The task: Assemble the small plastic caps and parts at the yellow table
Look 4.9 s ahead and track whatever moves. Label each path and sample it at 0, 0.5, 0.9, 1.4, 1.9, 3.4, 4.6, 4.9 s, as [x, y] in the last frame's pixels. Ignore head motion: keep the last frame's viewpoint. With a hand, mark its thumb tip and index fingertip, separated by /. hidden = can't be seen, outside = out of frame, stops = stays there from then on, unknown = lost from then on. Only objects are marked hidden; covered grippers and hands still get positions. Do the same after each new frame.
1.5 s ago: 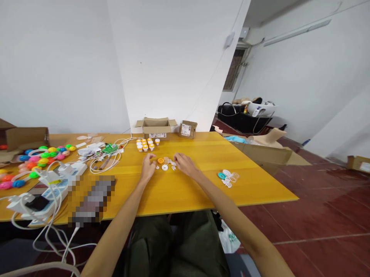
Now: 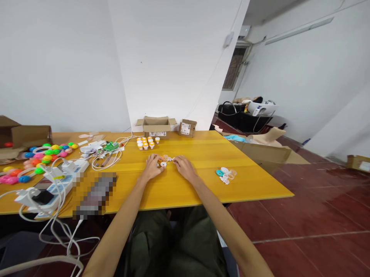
small white plastic gear: [157, 165] [157, 165] [157, 165] [159, 165] [163, 167] [165, 167] hidden hidden
left hand: [162, 167]/[163, 162] [154, 162]/[156, 163] [155, 159]/[156, 162] [158, 164]/[159, 168] [164, 167]/[164, 170] [159, 169]/[164, 170] [165, 169]/[168, 171] [166, 169]/[167, 172]
right hand: [175, 162]/[171, 164] [172, 162]/[169, 163] [163, 168]/[162, 169] [167, 171]/[167, 173] [169, 169]/[168, 172] [167, 169]/[165, 170] [178, 164]/[175, 165] [178, 163]/[175, 164]

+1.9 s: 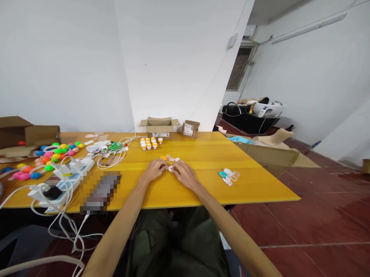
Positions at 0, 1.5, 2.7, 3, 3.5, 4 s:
right hand: [171, 169]/[170, 172] [170, 170]/[168, 170] [181, 164]/[178, 165] [180, 163]/[178, 165] [178, 161]/[175, 161] [178, 160]/[175, 162]

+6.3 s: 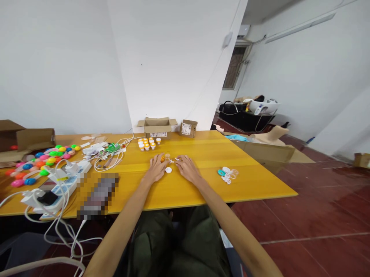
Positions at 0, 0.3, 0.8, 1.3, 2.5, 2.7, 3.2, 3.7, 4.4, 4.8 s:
left hand: [163, 167]/[171, 163] [164, 167]/[170, 163] [163, 167]/[172, 164] [164, 167]/[169, 164] [170, 173]/[171, 170] stops
right hand: [177, 164]/[172, 165] [175, 165]/[172, 166] [174, 166]/[172, 168] [175, 166]/[173, 169] [172, 168]/[172, 171] stops

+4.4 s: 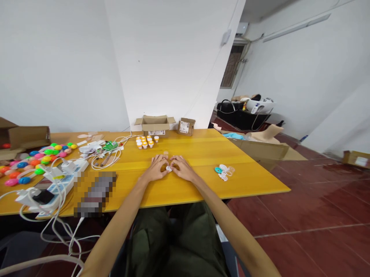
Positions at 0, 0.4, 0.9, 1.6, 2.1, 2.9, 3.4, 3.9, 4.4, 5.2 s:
right hand: [170, 168]/[169, 169] [170, 168]/[169, 170] [171, 166]/[169, 168] [171, 164]/[169, 167] [173, 164]/[167, 160] [173, 164]/[171, 166] [172, 165]/[171, 166] [172, 164]/[171, 167] [171, 166]/[169, 169] [170, 167]/[168, 169]

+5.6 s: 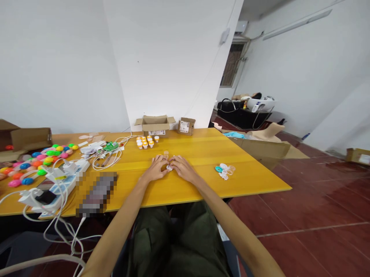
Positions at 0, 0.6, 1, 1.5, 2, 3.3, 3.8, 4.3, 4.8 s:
left hand: [170, 170]/[171, 168] [170, 170]/[171, 167] [170, 170]/[171, 167] [170, 169]/[171, 167] [170, 169]/[171, 167] [169, 169]/[171, 167] [169, 170]/[170, 163] [170, 171]/[167, 160] [169, 170]/[169, 168]

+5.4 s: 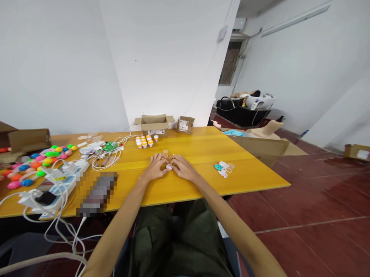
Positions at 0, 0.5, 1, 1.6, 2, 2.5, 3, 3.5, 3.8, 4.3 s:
left hand: [169, 169]/[169, 167] [169, 169]/[169, 167] [169, 169]/[169, 167] [169, 169]/[169, 167] [168, 169]/[169, 167] [167, 168]/[167, 162] [163, 168]/[166, 163] [158, 166]/[165, 161] stops
right hand: [171, 166]/[169, 168] [171, 166]/[169, 168] [171, 166]/[170, 168] [171, 166]/[169, 169] [172, 162]/[170, 164] [168, 162]/[163, 162] [167, 163]/[161, 161] [168, 162]/[161, 162] [167, 164]/[160, 161] [168, 162]/[163, 163]

